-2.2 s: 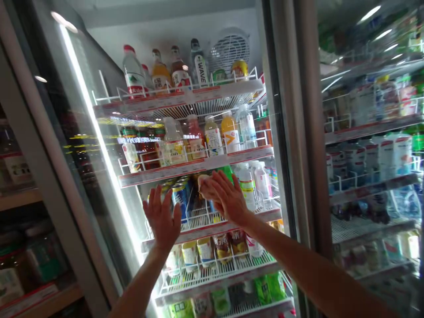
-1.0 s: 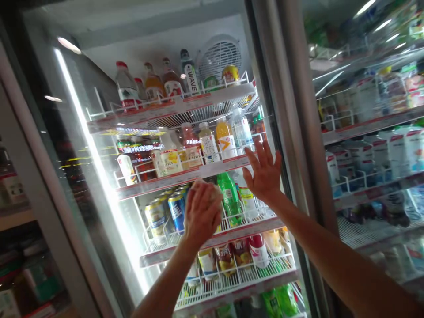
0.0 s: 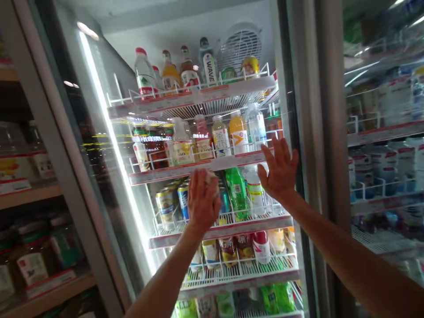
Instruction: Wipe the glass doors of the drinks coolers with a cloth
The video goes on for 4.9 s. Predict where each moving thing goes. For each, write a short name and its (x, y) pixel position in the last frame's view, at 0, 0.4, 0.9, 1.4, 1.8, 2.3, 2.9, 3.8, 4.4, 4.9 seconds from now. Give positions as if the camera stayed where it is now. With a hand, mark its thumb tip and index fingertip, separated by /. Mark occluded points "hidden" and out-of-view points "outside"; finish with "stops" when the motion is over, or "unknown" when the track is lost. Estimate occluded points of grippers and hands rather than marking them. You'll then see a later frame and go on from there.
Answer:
crumpled light patterned cloth: (207, 181) (144, 185) (138, 200) (133, 221) (168, 228) (184, 224) (158, 201) (192, 167) (219, 176) (180, 179)
left hand: (211, 193)/(213, 177) (165, 188)/(152, 174) (161, 201)/(148, 188) (158, 220)/(143, 208) (181, 235)/(179, 221) (190, 230)/(190, 216) (169, 207)/(163, 193) (203, 177)/(200, 162) (221, 190)/(227, 174) (190, 187)/(188, 170)
right hand: (258, 165)/(262, 144) (258, 165)/(262, 144) (258, 166)/(262, 144) (259, 167)/(263, 145) (260, 168)/(264, 147) (261, 170)/(264, 150) (261, 172)/(263, 151) stops

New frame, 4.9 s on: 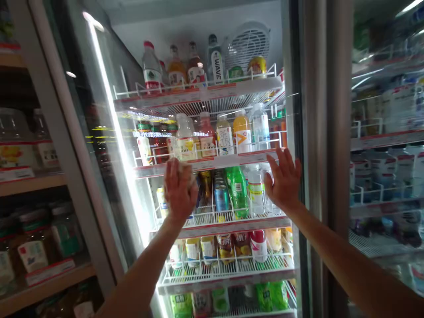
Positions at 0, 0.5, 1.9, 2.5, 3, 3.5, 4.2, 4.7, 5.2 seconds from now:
crumpled light patterned cloth: (184, 174) (198, 144) (243, 125) (196, 137) (201, 185) (179, 216) (196, 215) (227, 204) (243, 191)
left hand: (193, 182)/(192, 166) (206, 158)/(205, 140) (242, 140)/(248, 123) (201, 151)/(202, 134) (201, 194)/(204, 178) (182, 228)/(185, 213) (208, 226)/(208, 210) (231, 215)/(234, 201) (242, 202)/(248, 187)
right hand: (265, 174)/(267, 154) (265, 174)/(268, 156) (273, 131)/(277, 107) (275, 130)/(277, 112) (276, 130)/(279, 112) (277, 132)/(280, 114) (276, 185)/(276, 166) (275, 200)/(277, 183) (278, 204)/(279, 186)

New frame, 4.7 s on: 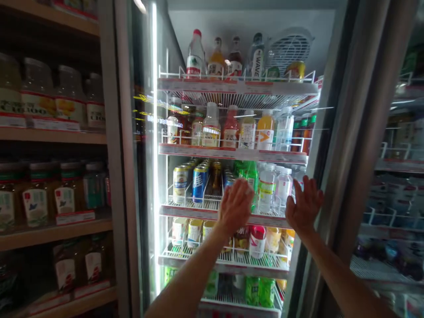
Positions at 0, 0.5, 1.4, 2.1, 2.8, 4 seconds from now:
crumpled light patterned cloth: (243, 192) (260, 183) (303, 161) (374, 128) outside outside
left hand: (245, 203)/(250, 190) (258, 193)/(267, 180) (300, 174)/(312, 163) (371, 132)/(379, 111) (377, 132)/(394, 109) (405, 142)/(410, 120)
right hand: (289, 198)/(295, 182) (291, 202)/(297, 185) (301, 212)/(307, 194) (390, 183)/(422, 152) (422, 112)/outside outside

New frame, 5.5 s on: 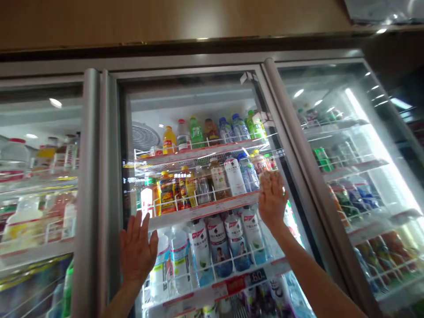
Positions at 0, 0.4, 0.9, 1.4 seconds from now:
crumpled light patterned cloth: (274, 185) (198, 222) (180, 243) (196, 261)
right hand: (254, 193)/(254, 178) (202, 242)/(193, 228) (182, 269)/(172, 255) (196, 286)/(187, 267)

